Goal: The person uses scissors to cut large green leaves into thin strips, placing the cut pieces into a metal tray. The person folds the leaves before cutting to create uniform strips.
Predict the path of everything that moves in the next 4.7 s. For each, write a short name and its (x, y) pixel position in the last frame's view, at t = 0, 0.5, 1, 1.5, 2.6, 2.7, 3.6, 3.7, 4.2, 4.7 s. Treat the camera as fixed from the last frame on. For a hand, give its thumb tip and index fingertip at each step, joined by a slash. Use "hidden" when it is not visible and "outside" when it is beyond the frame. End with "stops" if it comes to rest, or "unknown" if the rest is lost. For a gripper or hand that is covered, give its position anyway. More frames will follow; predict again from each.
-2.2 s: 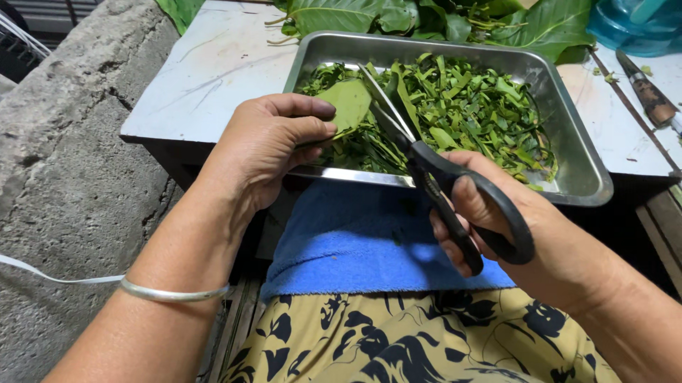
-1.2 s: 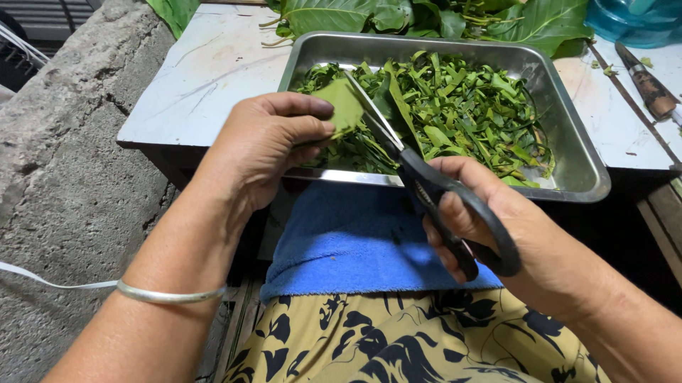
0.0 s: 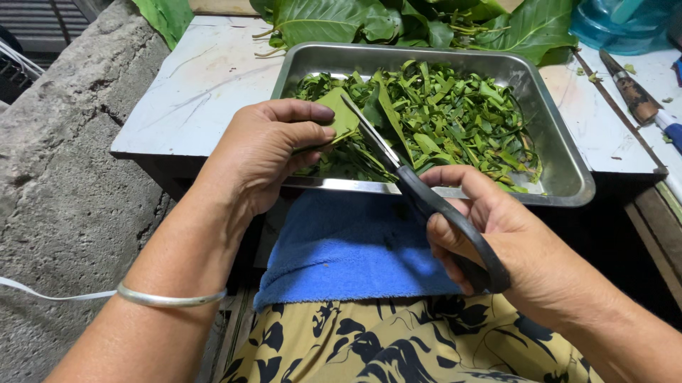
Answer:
black-handled scissors: (411, 181) (409, 168) (409, 184) (410, 175) (414, 183) (411, 185) (390, 159) (397, 159) (406, 182) (406, 187)
left hand: (327, 127)/(330, 116) (329, 134)/(332, 122) (328, 126)/(331, 114) (340, 136)/(343, 126) (329, 117)/(329, 110) (329, 117)/(329, 110) (330, 128)/(333, 119) (325, 127)/(328, 116) (326, 118)/(328, 109) (326, 119)/(328, 110)
right hand: (435, 222)/(428, 190) (435, 196)/(416, 180) (431, 220)/(427, 192) (427, 202)/(415, 178) (447, 214)/(423, 195) (442, 216)/(420, 197) (411, 188)/(398, 168) (411, 189)/(403, 168) (440, 218)/(416, 191) (427, 224)/(421, 197)

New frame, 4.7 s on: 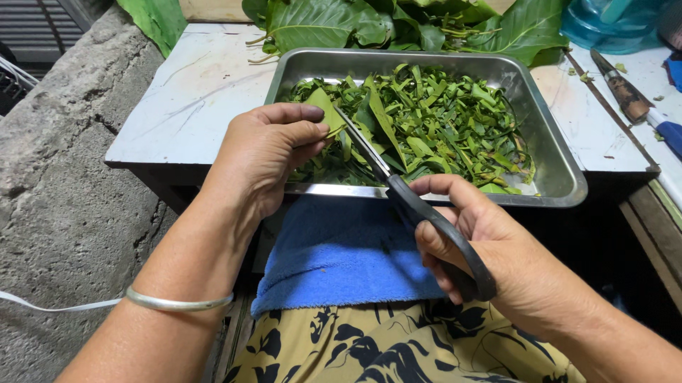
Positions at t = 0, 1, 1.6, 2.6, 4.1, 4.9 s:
black-handled scissors: (401, 190) (397, 174) (402, 184) (407, 166) (385, 163) (402, 179)
folded green leaf: (325, 112) (317, 108) (333, 115) (331, 113) (344, 127) (334, 111)
left hand: (321, 124)/(322, 115) (312, 118)/(314, 110) (326, 124)/(327, 115) (324, 123)/(325, 114) (332, 132)/(340, 119) (326, 118)/(322, 104)
right hand: (422, 227)/(417, 200) (431, 200)/(402, 187) (428, 216)/(410, 193) (424, 190)/(413, 173) (405, 187)/(388, 173) (430, 212)/(412, 185)

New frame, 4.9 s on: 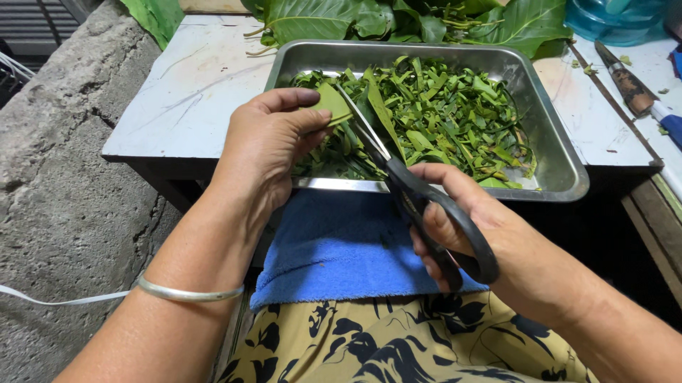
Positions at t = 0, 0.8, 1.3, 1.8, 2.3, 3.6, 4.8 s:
black-handled scissors: (400, 173) (403, 174) (394, 159) (399, 167) (398, 162) (405, 167) (401, 157)
folded green leaf: (331, 104) (331, 104) (342, 117) (316, 94) (328, 95) (325, 79) (351, 106)
left hand: (323, 111)/(319, 97) (328, 109)/(325, 94) (338, 119)/(338, 106) (311, 100)/(296, 73) (325, 101)/(318, 92) (319, 89)/(315, 85) (343, 111)/(336, 108)
right hand: (427, 206)/(410, 179) (425, 211)/(418, 178) (415, 184)/(398, 165) (432, 201)/(410, 172) (422, 196)/(413, 167) (429, 198)/(411, 172) (427, 174)/(398, 161)

